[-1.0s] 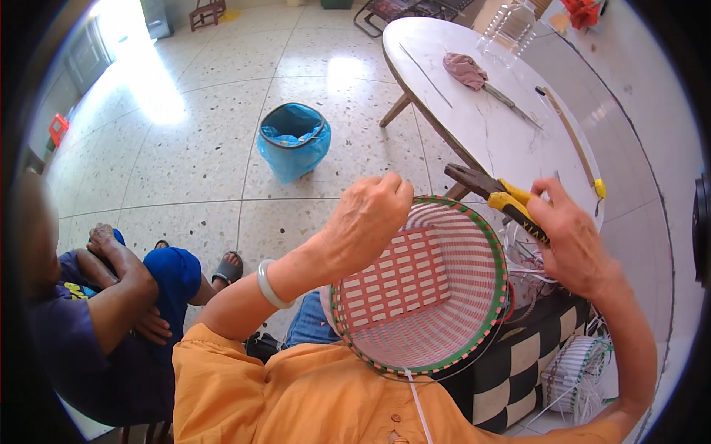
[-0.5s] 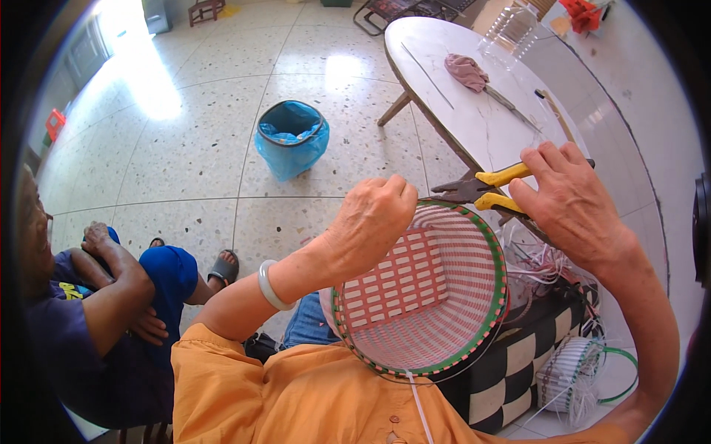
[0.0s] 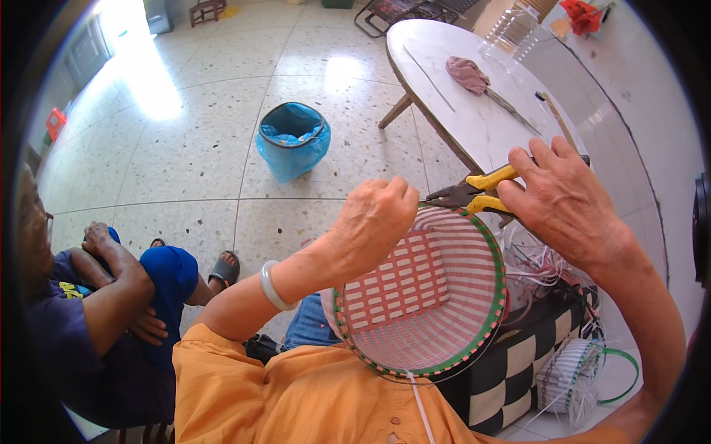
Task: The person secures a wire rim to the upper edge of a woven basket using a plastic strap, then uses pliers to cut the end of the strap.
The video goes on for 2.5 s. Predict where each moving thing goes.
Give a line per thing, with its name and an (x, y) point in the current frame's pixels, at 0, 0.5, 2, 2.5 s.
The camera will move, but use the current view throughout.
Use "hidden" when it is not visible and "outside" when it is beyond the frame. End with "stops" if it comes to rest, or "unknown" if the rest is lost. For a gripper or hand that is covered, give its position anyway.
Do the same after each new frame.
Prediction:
yellow-handled pliers: (488, 192) (485, 196) (524, 158) (503, 167)

